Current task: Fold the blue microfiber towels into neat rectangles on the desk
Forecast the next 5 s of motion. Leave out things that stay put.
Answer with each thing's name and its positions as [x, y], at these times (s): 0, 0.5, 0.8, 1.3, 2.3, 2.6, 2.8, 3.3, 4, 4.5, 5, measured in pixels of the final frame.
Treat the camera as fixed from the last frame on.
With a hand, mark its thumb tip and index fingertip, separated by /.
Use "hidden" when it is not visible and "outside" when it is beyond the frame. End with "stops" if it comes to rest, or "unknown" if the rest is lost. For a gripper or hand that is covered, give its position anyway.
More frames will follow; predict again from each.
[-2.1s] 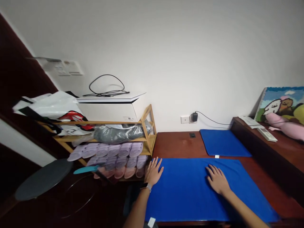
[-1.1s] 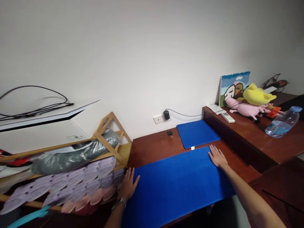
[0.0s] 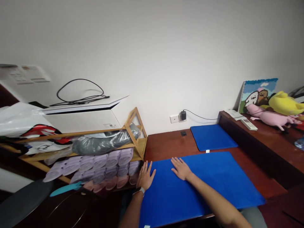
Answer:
right hand: [172, 168]/[171, 160] [228, 159]/[228, 152] [227, 158]/[226, 152] [162, 172]/[162, 163] [230, 159]/[230, 153] [194, 159]/[193, 151] [160, 170]/[161, 160] [214, 160]/[213, 153] [213, 155]/[213, 149] [165, 168]/[166, 159] [224, 156]/[225, 150]

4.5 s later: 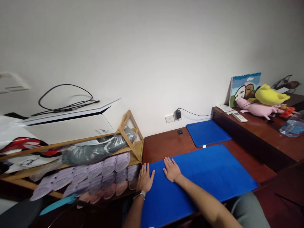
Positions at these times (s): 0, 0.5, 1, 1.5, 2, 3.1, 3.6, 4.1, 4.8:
left hand: [153, 171]/[148, 164] [152, 170]/[147, 163] [153, 170]/[149, 163] [153, 200]/[151, 186] [153, 199]/[150, 185] [155, 173]/[151, 165] stops
right hand: [164, 168]/[164, 159] [219, 149]/[220, 144] [217, 150]/[217, 144] [158, 196]/[158, 182] [211, 175]/[210, 165] [169, 170]/[168, 160] [222, 151]/[220, 145] [225, 151]/[224, 145] [169, 169]/[168, 160]

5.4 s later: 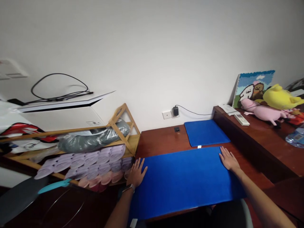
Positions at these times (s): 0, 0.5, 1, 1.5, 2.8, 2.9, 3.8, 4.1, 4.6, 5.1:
right hand: [220, 154]/[221, 148] [194, 153]/[194, 146] [168, 165]/[169, 156] [220, 154]/[219, 148] [195, 157]/[195, 150] [209, 154]/[210, 148] [179, 159]/[178, 152] [149, 170]/[150, 161] [213, 154]/[214, 147] [218, 153]/[219, 147]

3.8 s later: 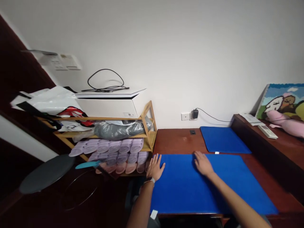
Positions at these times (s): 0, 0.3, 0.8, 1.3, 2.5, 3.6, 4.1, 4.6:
blue microfiber towel: [206, 182] [206, 182] [206, 182] [206, 182] [206, 182] [209, 171] [206, 186] [169, 193]
left hand: [163, 163]/[161, 155] [163, 163]/[160, 155] [163, 162]/[160, 154] [163, 162]/[160, 154] [162, 162]/[159, 154] [266, 208]/[271, 201] [224, 201]/[223, 200] [145, 213]/[147, 214]
right hand: [196, 160]/[195, 153] [167, 165]/[168, 157] [231, 161]/[232, 155] [237, 161]/[238, 156] [238, 162]/[237, 155] [241, 154]/[238, 154] [208, 140]/[204, 141] [154, 160]/[152, 161]

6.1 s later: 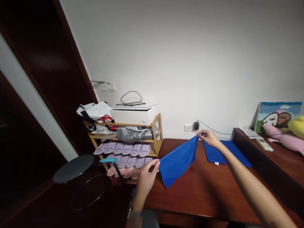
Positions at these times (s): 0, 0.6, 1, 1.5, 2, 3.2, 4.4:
blue microfiber towel: [178, 161] [202, 176] [198, 171] [197, 158] [196, 185] [192, 180] [192, 180]
left hand: [157, 162]/[159, 160] [166, 145]/[164, 145] [168, 140]/[166, 139] [164, 141]/[162, 141] [172, 145]/[171, 146] [190, 162]/[189, 157] [183, 173]/[181, 165]
right hand: [197, 136]/[197, 136] [239, 149]/[236, 147] [231, 149]/[227, 148] [237, 150]/[235, 147] [216, 150]/[216, 151] [196, 161]/[197, 156] [196, 172]/[197, 166]

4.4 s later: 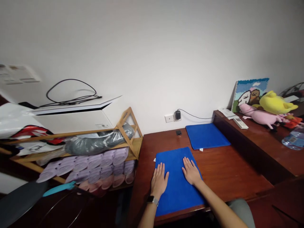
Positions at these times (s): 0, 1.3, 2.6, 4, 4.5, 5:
blue microfiber towel: [177, 179] [171, 184] [176, 180] stops
left hand: [168, 173]/[166, 163] [179, 188]/[179, 177] [186, 159]/[185, 152] [162, 164]/[160, 157] [169, 167]/[167, 158] [184, 170]/[180, 161]
right hand: [182, 168]/[182, 159] [187, 181]/[190, 170] [190, 160]/[190, 153] [187, 159]/[188, 152] [189, 164]/[190, 156] [191, 166]/[191, 158]

